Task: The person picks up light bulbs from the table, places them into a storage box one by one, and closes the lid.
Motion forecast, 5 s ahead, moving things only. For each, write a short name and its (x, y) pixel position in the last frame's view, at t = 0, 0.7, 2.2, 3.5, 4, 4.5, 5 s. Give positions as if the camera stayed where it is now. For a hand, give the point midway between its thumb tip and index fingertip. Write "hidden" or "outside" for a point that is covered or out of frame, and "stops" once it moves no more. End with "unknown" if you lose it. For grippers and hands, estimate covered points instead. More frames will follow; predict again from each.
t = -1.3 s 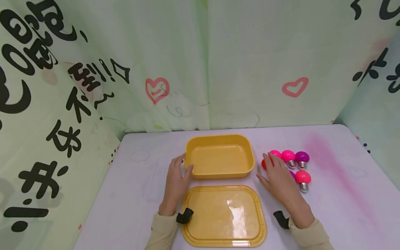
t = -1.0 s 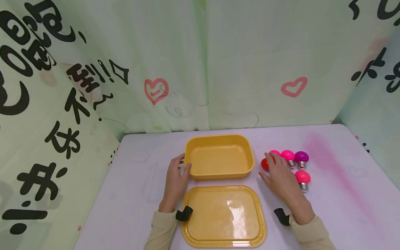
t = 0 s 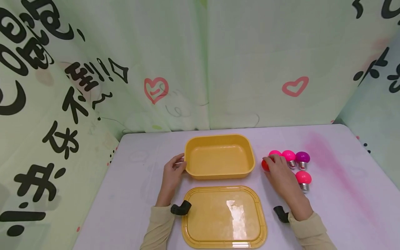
red light bulb: (266, 165) (266, 165) (255, 150) (226, 152) (217, 156) (209, 159) (206, 159)
right hand: (267, 166) (268, 166) (258, 151) (230, 152) (221, 155) (213, 157) (209, 156)

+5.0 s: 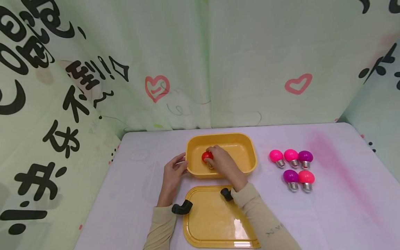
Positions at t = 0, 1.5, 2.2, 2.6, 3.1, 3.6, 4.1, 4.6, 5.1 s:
red light bulb: (208, 158) (196, 164) stops
pink light bulb: (277, 158) (277, 158) (277, 158) (277, 158) (277, 158) (277, 158) (275, 155) (274, 156) (269, 152)
right hand: (211, 155) (226, 152) (244, 151) (252, 150) (266, 152) (274, 154) (275, 154) (275, 156) (271, 151)

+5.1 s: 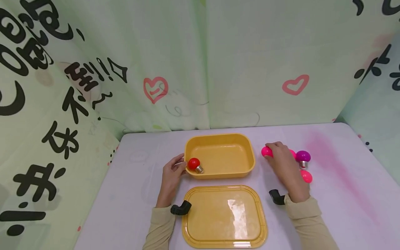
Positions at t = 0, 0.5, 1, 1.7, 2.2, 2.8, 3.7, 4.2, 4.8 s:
pink light bulb: (267, 152) (258, 147) (251, 144) (232, 149) (224, 154) (216, 160) (208, 161) (206, 163) (206, 163)
right hand: (269, 151) (261, 147) (253, 144) (236, 149) (227, 153) (219, 157) (213, 159) (216, 159) (229, 158)

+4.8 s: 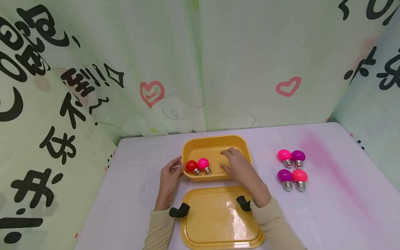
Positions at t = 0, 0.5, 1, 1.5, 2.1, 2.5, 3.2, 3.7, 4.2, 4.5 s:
purple light bulb: (285, 178) (285, 178) (285, 178) (285, 178) (285, 178) (285, 178) (281, 177) (277, 174) (268, 168) (261, 165)
right hand: (226, 159) (239, 160) (248, 162) (263, 163) (277, 167) (278, 172) (279, 177) (276, 173) (266, 166) (260, 163)

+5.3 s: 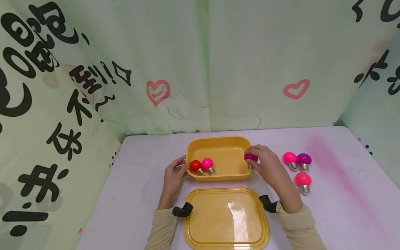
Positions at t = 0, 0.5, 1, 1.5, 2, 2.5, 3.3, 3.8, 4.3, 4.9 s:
purple light bulb: (251, 160) (238, 159) (228, 161) (224, 163) stops
right hand: (251, 158) (238, 158) (229, 158) (225, 161) (223, 161) (227, 158) (247, 155) (261, 156) (275, 156) (285, 157)

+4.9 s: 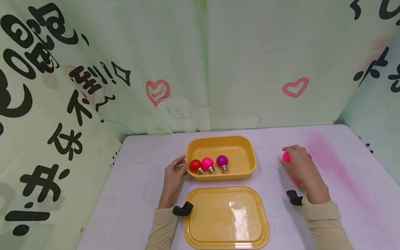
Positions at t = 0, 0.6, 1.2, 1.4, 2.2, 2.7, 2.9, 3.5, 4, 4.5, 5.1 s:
pink light bulb: (287, 157) (287, 156) (285, 158) (282, 156) (267, 152) (253, 151) (248, 151) (237, 156) (235, 160) (234, 160) (235, 163)
right hand: (285, 155) (287, 155) (286, 157) (283, 155) (268, 151) (255, 151) (250, 152) (240, 155) (238, 158) (238, 158) (246, 157)

